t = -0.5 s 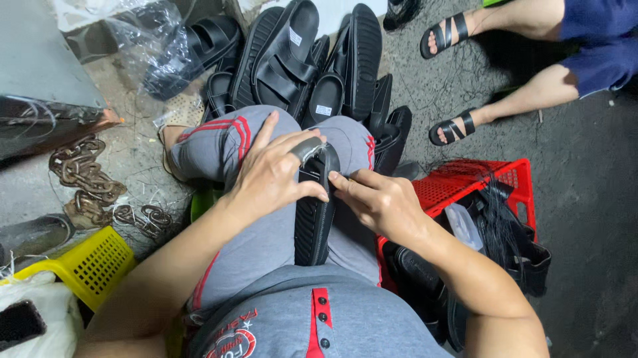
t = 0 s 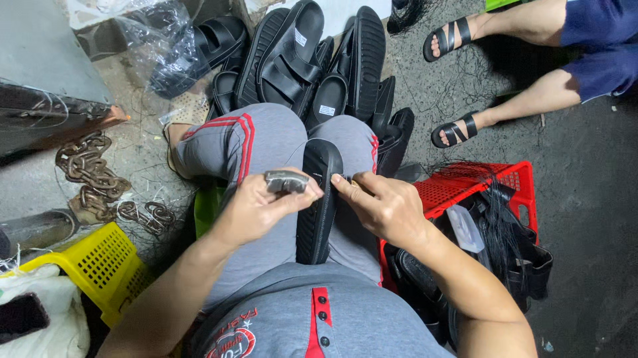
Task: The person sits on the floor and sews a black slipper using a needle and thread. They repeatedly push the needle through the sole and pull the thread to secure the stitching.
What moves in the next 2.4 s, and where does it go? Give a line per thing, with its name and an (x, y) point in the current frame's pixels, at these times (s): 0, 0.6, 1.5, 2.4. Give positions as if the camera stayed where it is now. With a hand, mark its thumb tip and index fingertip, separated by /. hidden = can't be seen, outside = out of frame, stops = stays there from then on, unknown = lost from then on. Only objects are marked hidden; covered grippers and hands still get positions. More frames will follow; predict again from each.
sewing awl needle: (345, 181) (345, 189) (344, 200) (349, 196)
thin black thread: (293, 153) (336, 176) (338, 189) (341, 191)
left hand: (313, 197)/(316, 194) (319, 176)/(306, 180) (326, 204)/(304, 213) (313, 160)/(320, 172)
right hand: (348, 190)/(334, 181) (384, 203)/(359, 182) (349, 216)/(346, 199) (350, 204)/(346, 189)

